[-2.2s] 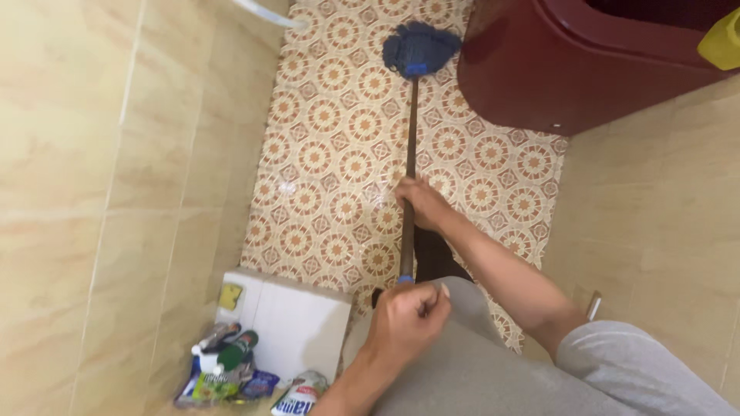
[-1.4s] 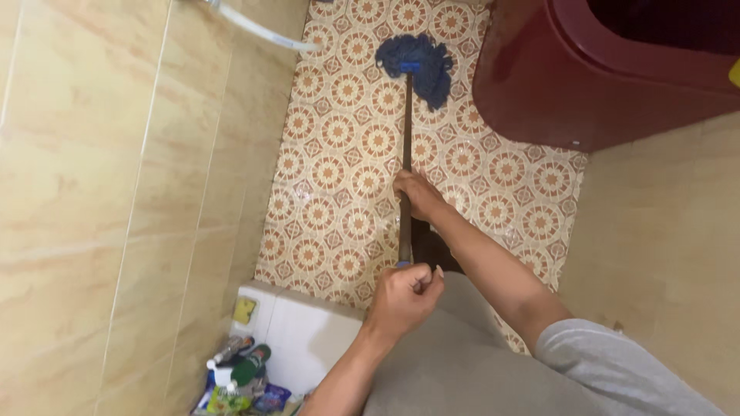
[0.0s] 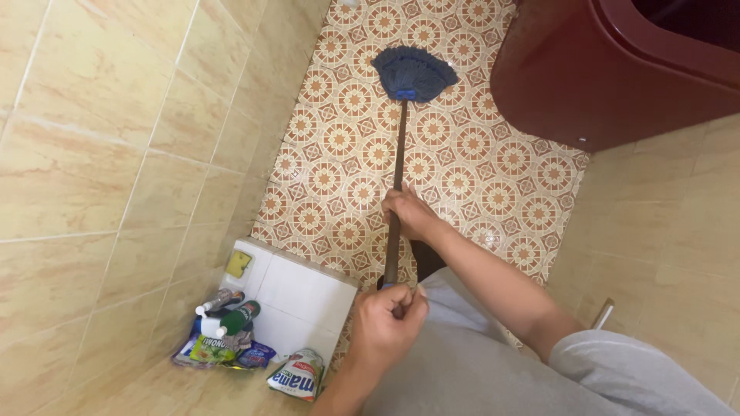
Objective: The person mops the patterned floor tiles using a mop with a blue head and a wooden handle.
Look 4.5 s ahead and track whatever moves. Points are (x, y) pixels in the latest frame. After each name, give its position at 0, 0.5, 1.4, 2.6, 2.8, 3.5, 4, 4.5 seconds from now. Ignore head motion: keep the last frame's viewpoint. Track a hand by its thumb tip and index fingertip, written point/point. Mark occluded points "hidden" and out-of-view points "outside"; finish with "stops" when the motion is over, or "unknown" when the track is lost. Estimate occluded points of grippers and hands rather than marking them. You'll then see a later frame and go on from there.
mop with blue head and wooden handle: (400, 155) (407, 62) (392, 102) (374, 14) outside (376, 149) (372, 136) (355, 55)
left hand: (422, 291)/(402, 317) (443, 183)/(428, 202) (419, 237)/(401, 262) (413, 127)/(396, 150) (417, 116)/(400, 138) (416, 290)/(400, 314) (424, 264)/(408, 290) (407, 176)/(398, 202)
right hand: (392, 220)/(393, 220) (403, 142)/(404, 143) (383, 185)/(391, 181) (382, 110)/(379, 105) (384, 96)/(382, 94) (381, 219)/(380, 217) (383, 196)/(387, 197) (371, 134)/(372, 134)

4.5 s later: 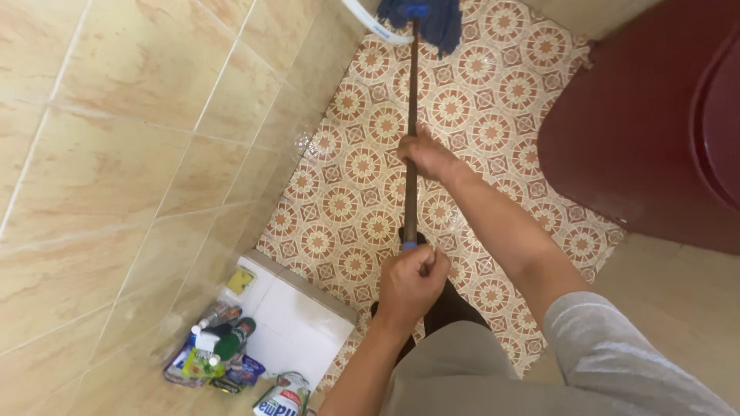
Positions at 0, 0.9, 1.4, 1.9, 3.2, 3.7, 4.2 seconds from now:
mop with blue head and wooden handle: (413, 92) (390, 264) (388, 243) (398, 137) (355, 316) (363, 209) (389, 168)
left hand: (445, 248)/(429, 273) outside outside (433, 309)/(415, 331) outside (395, 394)/outside (416, 393)/(399, 401)
right hand: (409, 165)/(410, 166) (394, 314)/(391, 313) (395, 285)/(393, 285) (401, 201)/(401, 205) (370, 340)/(369, 344) (372, 259)/(367, 259) (382, 213)/(389, 216)

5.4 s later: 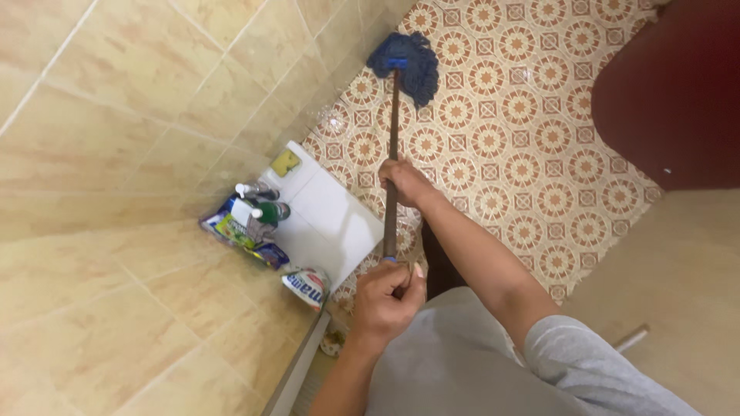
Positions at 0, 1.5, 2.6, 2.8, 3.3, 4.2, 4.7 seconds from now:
mop with blue head and wooden handle: (394, 126) (375, 233) (406, 96) (423, 97) (402, 243) (336, 227) (318, 219)
left hand: (420, 271)/(403, 295) outside (430, 257)/(415, 286) (459, 254)/(445, 282) outside (366, 402)/outside (310, 411)/outside
right hand: (388, 186)/(389, 186) (376, 278)/(380, 280) (398, 172)/(397, 174) (411, 167)/(406, 163) (408, 293)/(412, 293) (346, 273)/(347, 276) (325, 274)/(317, 273)

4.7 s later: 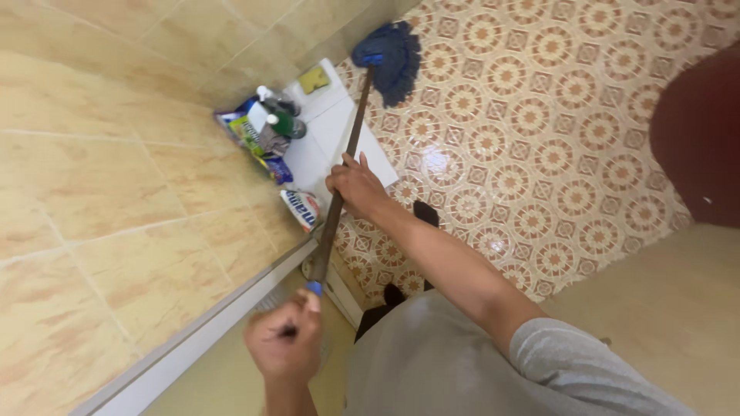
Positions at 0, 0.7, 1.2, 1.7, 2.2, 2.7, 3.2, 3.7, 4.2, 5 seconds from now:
mop with blue head and wooden handle: (356, 127) (463, 202) (497, 115) (519, 77) (479, 130) (526, 22) outside outside (502, 33) outside
left hand: (311, 299)/(301, 336) (471, 397)/outside (473, 274)/(453, 291) (503, 250)/(487, 263) (423, 282)/(389, 293) (466, 145)/(438, 150) (565, 11)/(541, 18) (498, 93)/(469, 99) (416, 152)/(387, 153) (580, 26)/(553, 30)
right hand: (343, 197)/(336, 193) (434, 252)/(440, 258) (458, 169)/(452, 165) (467, 141)/(472, 118) (425, 186)/(425, 187) (458, 104)/(461, 98) (544, 12)/outside (490, 46)/(498, 40) (430, 99)/(439, 94) (547, 19)/(549, 12)

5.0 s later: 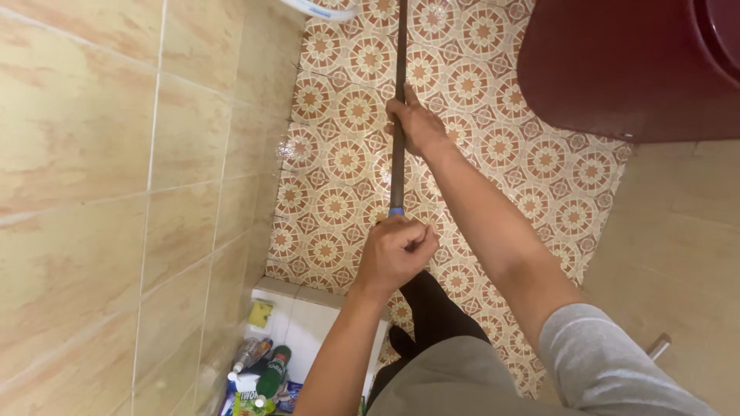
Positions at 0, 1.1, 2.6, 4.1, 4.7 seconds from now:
mop with blue head and wooden handle: (401, 55) (419, 257) (446, 251) (495, 137) (479, 314)
left hand: (432, 230)/(413, 251) outside outside (531, 344)/(503, 364) outside
right hand: (395, 128)/(392, 121) (389, 298)/(402, 295) (413, 282)/(418, 277) (460, 192)/(470, 166) (432, 331)/(439, 322)

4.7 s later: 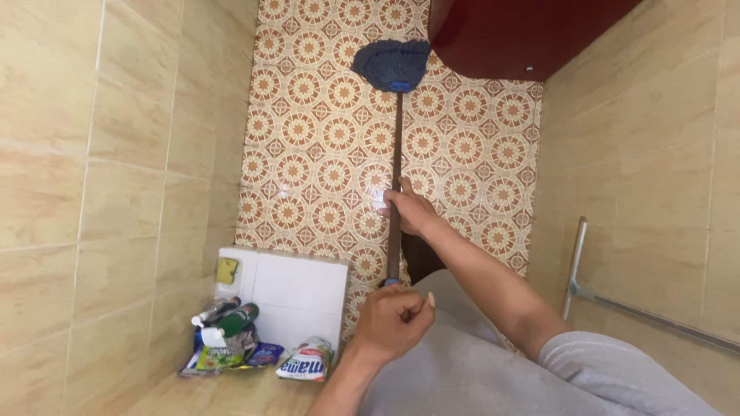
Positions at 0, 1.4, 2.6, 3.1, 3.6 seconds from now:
mop with blue head and wooden handle: (398, 151) (399, 14) (408, 132) (392, 33) (393, 66)
left hand: (432, 298)/(407, 319) (443, 136)/(427, 157) (481, 257)/(463, 277) (450, 101)/(440, 126) (472, 165)/(455, 185)
right hand: (381, 213)/(387, 206) (394, 81)/(404, 70) (398, 187)/(406, 183) (383, 89)/(386, 79) (383, 140)/(392, 137)

